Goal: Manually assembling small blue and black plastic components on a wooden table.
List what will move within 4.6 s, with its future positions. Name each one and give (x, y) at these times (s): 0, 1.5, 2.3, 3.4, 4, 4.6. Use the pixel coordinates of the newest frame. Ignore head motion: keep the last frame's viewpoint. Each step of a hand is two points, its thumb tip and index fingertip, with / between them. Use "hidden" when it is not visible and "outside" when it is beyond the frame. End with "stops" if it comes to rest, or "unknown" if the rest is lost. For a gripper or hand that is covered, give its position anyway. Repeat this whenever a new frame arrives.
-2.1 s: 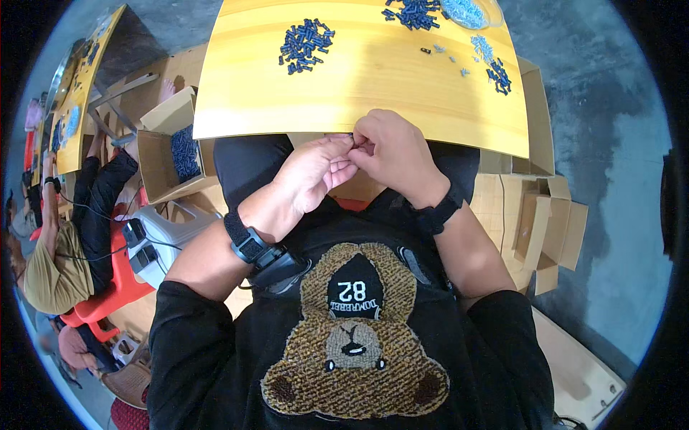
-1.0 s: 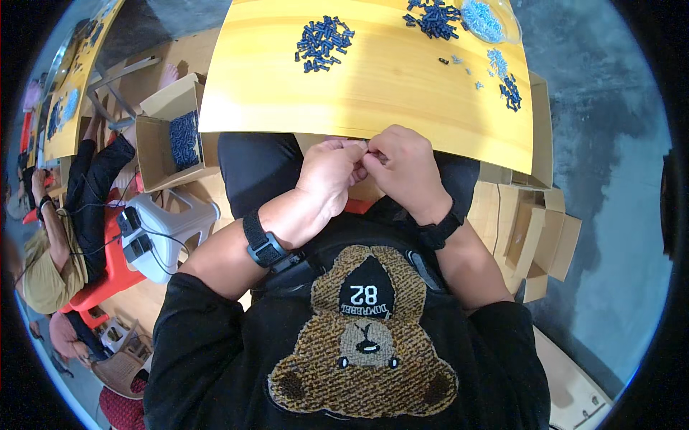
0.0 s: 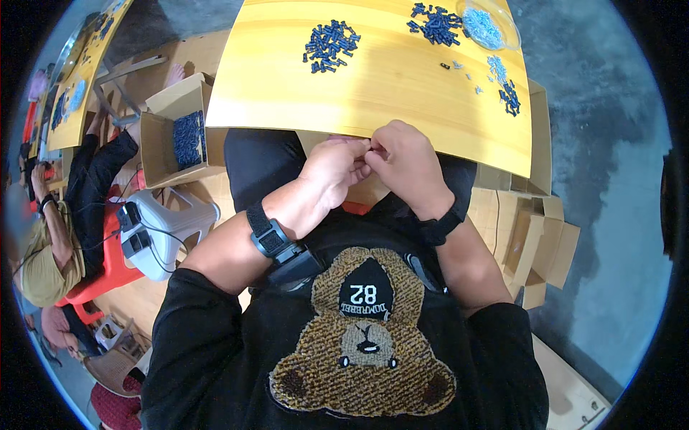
small black plastic connector: hidden hidden hidden (402, 46) (371, 94) (377, 94)
left hand: (363, 140)/(371, 138) (346, 75)/(352, 68) (345, 93)/(353, 84) (351, 91)/(357, 85) (365, 90)/(370, 85) (366, 91)/(373, 75)
right hand: (373, 153)/(380, 151) (408, 120)/(414, 124) (433, 38)/(432, 40) (412, 50)/(417, 50) (377, 99)/(382, 94) (386, 103)/(389, 88)

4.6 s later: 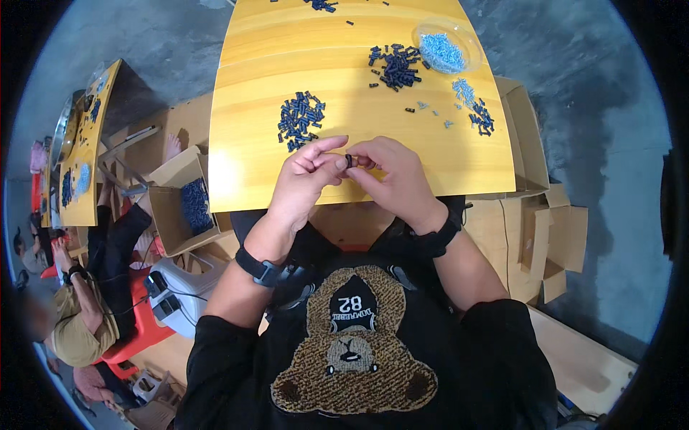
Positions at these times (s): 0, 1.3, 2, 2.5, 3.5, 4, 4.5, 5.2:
left hand: (339, 159)/(343, 139) (345, 151)/(346, 150) (350, 166)/(350, 162) (350, 165)/(350, 162) (350, 162)/(350, 158) (348, 159)/(349, 156) stops
right hand: (357, 169)/(357, 154) (417, 153)/(419, 144) (414, 156)/(416, 154) (413, 159)/(415, 156) (414, 158)/(416, 154) (436, 105)/(436, 108) stops

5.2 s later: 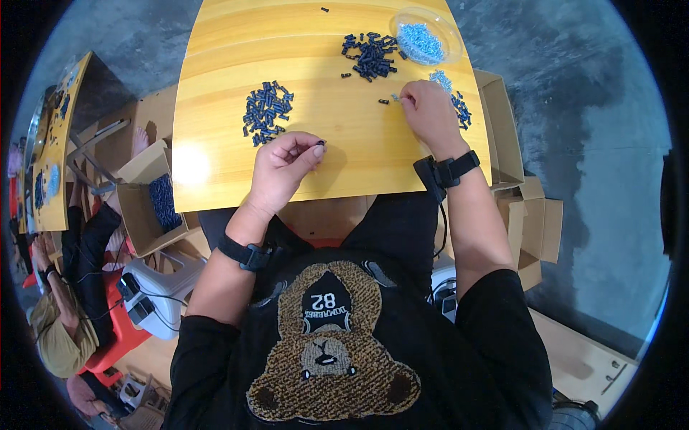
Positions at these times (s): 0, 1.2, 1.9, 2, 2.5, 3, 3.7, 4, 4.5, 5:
right hand: (409, 97)/(408, 97) (395, 115)/(399, 116) (395, 131)/(391, 126) (394, 132)/(391, 126) (399, 133)/(398, 128) (403, 138)/(399, 133) (397, 133)/(394, 131) (393, 136)/(391, 134) (387, 136)/(385, 132) (380, 140)/(377, 135)

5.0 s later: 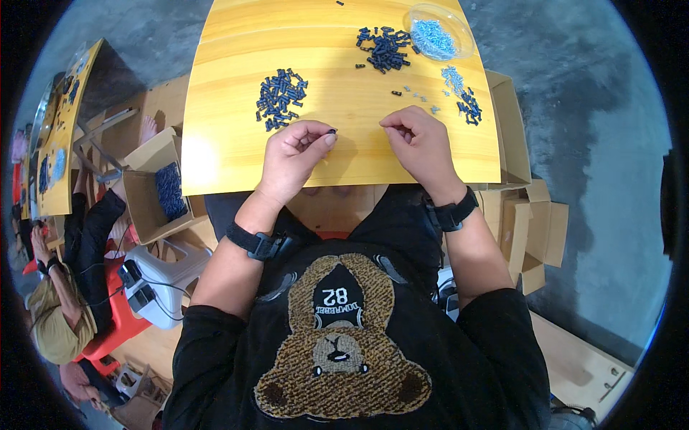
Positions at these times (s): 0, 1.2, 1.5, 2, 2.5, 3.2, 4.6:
small black plastic connector: (333, 131) (335, 133) (334, 132) (338, 135) (341, 138) (344, 146) (326, 128)
tiny light blue plastic insert: (381, 126) (370, 127) (353, 138) (343, 133) (343, 136) hidden hidden
left hand: (331, 139)/(332, 133) (334, 142)/(335, 136) (334, 141)/(334, 136) (338, 144)/(337, 139) (338, 143)/(338, 139) (343, 152)/(341, 146) (319, 131)/(325, 126)
right hand: (392, 130)/(389, 125) (374, 124)/(369, 111) (359, 133)/(353, 122) (350, 130)/(342, 119) (352, 133)/(342, 121) (352, 139)/(337, 132) (331, 139)/(332, 124)

